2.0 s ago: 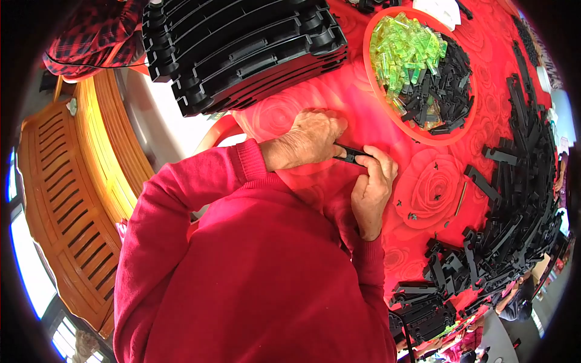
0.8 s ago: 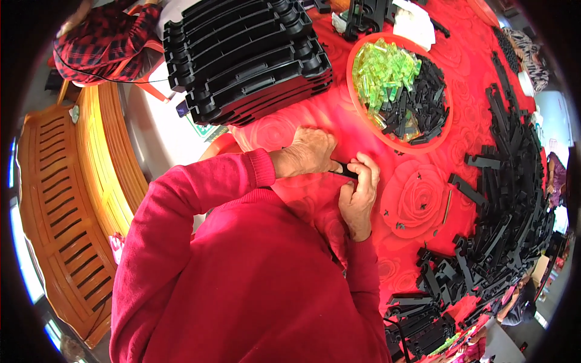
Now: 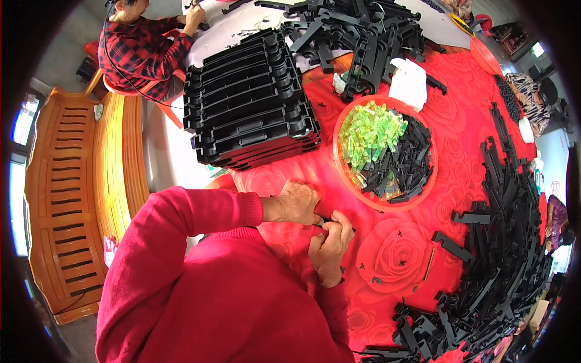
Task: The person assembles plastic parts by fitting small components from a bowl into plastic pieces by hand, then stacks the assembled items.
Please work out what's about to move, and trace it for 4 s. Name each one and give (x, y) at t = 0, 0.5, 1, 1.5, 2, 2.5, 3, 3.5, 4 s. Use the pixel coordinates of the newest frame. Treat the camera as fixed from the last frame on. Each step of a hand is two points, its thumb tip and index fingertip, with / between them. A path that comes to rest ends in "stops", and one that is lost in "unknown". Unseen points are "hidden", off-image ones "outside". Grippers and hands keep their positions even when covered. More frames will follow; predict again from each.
long black plastic bar: (315, 219) (318, 217) (319, 214) (308, 209) (309, 215) (312, 222) (311, 222) (311, 218) (308, 212)
left hand: (319, 226)/(307, 202) (318, 224)/(310, 204) (321, 221)/(310, 202) (294, 213)/(297, 190) (292, 222)/(297, 201) (292, 224)/(298, 208) (292, 225)/(296, 207) (293, 222)/(297, 205) (278, 219)/(273, 196)
right hand: (324, 235)/(327, 227) (324, 234)/(327, 226) (323, 230)/(326, 224) (328, 226)/(332, 222) (319, 219)/(330, 212) (311, 222)/(329, 218) (308, 221)/(324, 212) (323, 219)/(332, 212) (346, 231)/(358, 222)

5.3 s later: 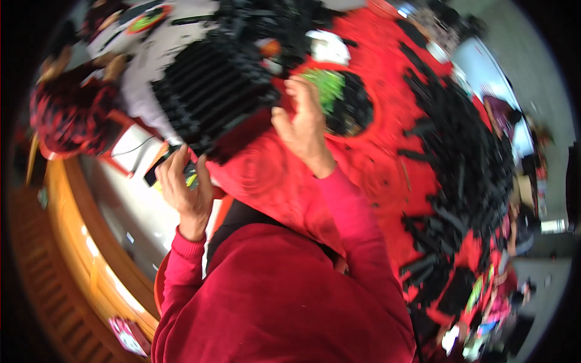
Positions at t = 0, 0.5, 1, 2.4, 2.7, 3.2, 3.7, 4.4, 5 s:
long black plastic bar: (413, 155) (413, 155) (422, 148) (298, 173) (299, 171) (291, 183) (291, 183) (296, 183) (296, 184)
left hand: (205, 156)/(191, 145) (286, 210)/(287, 181) (276, 212)/(272, 207) (283, 188)/(279, 168) (284, 186)/(281, 168) (275, 197)/(276, 177) (286, 201)/(287, 187) stops
right hand: (281, 111)/(290, 84) (400, 177)/(405, 169) (414, 153)/(416, 150) (339, 128)/(340, 125) (325, 119)/(330, 118) (317, 188)/(314, 181) (308, 195)/(303, 187) (301, 198)/(301, 186) (296, 203)/(295, 178)

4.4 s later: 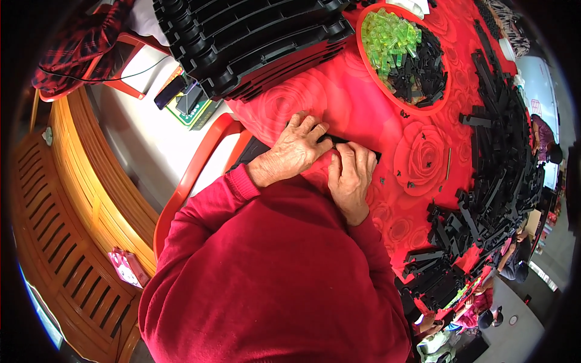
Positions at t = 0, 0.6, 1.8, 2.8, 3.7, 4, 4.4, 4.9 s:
long black plastic bar: (338, 142) (338, 144) (334, 143) (330, 137) (319, 134) (320, 135) (319, 135) (329, 137)
thin metal rod: (448, 164) (448, 164) (448, 164) (449, 162) (329, 138) (327, 137) (322, 141) (429, 145)
small green translucent vial: hidden hidden (332, 147) (329, 139) (323, 139) (324, 139) (327, 139) (330, 139)
left hand: (320, 151)/(326, 141) (317, 152)/(326, 140) (302, 149)/(306, 123) (306, 142)/(309, 121) stops
right hand: (336, 156)/(340, 142) (328, 159)/(335, 132) (396, 169)/(407, 156) (446, 162)/(450, 159) (360, 122)/(340, 116) (352, 120)/(335, 118) (337, 121)/(321, 122) (438, 150)/(431, 144)

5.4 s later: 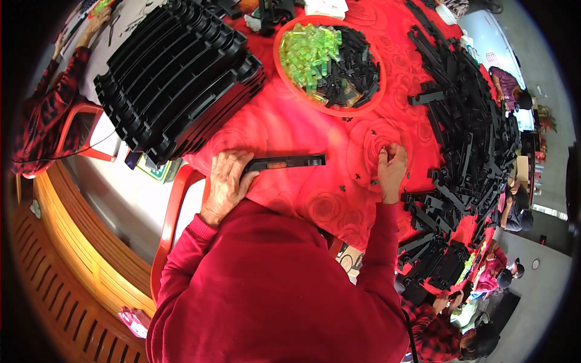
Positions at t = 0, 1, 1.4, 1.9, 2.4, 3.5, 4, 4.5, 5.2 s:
small black plastic cover: hidden (374, 91) (378, 99) (378, 100) (294, 152) (289, 168) (293, 156) (285, 160) (286, 160)
left hand: (254, 172)/(251, 153) (260, 168)/(254, 149) (261, 166)/(256, 147) (266, 169)/(252, 144) (288, 168)/(287, 153) (275, 167)/(278, 165) (240, 163)/(237, 155) (251, 172)/(248, 163) (273, 161)/(272, 149)
right hand: (385, 151)/(392, 145) (371, 88)/(378, 91) (372, 98)/(377, 96) (380, 101)/(379, 103) (309, 146)/(305, 153) (298, 167)/(298, 170) (305, 150)/(307, 155) (296, 154)/(298, 158) (295, 158)/(302, 162)

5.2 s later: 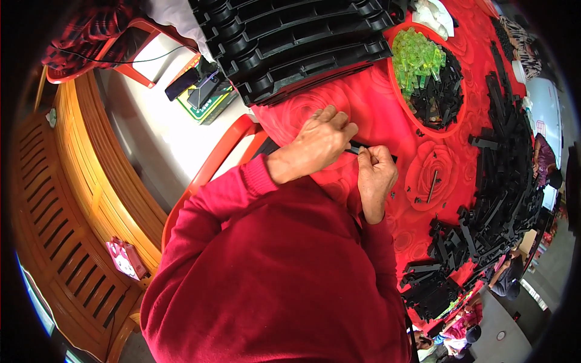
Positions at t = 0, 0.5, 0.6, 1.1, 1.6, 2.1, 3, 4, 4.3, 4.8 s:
left hand: (342, 144)/(346, 133) (339, 145)/(334, 129) (338, 146)/(334, 128) (340, 147)/(329, 127) (340, 145)/(329, 127) (344, 145)/(332, 128) (350, 149)/(333, 126) (355, 151)/(342, 128) (360, 150)/(347, 126) (357, 148)/(350, 126)
right hand: (361, 150)/(366, 156) (357, 148)/(363, 154) (356, 149)/(362, 154) (355, 150)/(361, 154) (365, 155)/(365, 151) (372, 157)/(370, 150) (363, 152)/(372, 146) (364, 150)/(372, 144) (366, 149)/(371, 143) (365, 147)/(369, 139)

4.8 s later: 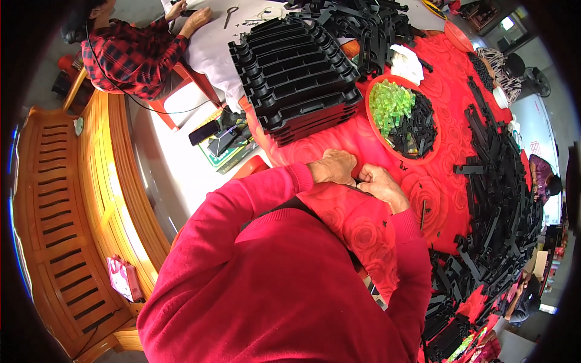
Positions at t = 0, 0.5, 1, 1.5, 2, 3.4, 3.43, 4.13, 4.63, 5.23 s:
long black plastic bar: (355, 183) (354, 184) (354, 183) (353, 182) (350, 181) (310, 104) stops
left hand: (351, 187)/(345, 170) (353, 188)/(344, 171) (351, 189)/(345, 173) (338, 191)/(340, 175) (333, 186)/(332, 177) (266, 128)/(257, 107) (267, 128)/(257, 106) (331, 199)/(337, 163) (305, 203)/(305, 187) (343, 209)/(352, 181)
right hand: (359, 187)/(362, 180) (359, 189)/(362, 181) (357, 189)/(362, 182) (361, 187)/(366, 182) (371, 192)/(375, 177) (358, 107)/(366, 87) (364, 111)/(372, 92) (449, 199)/(453, 196) (450, 168)/(460, 167) (456, 211)/(467, 207)

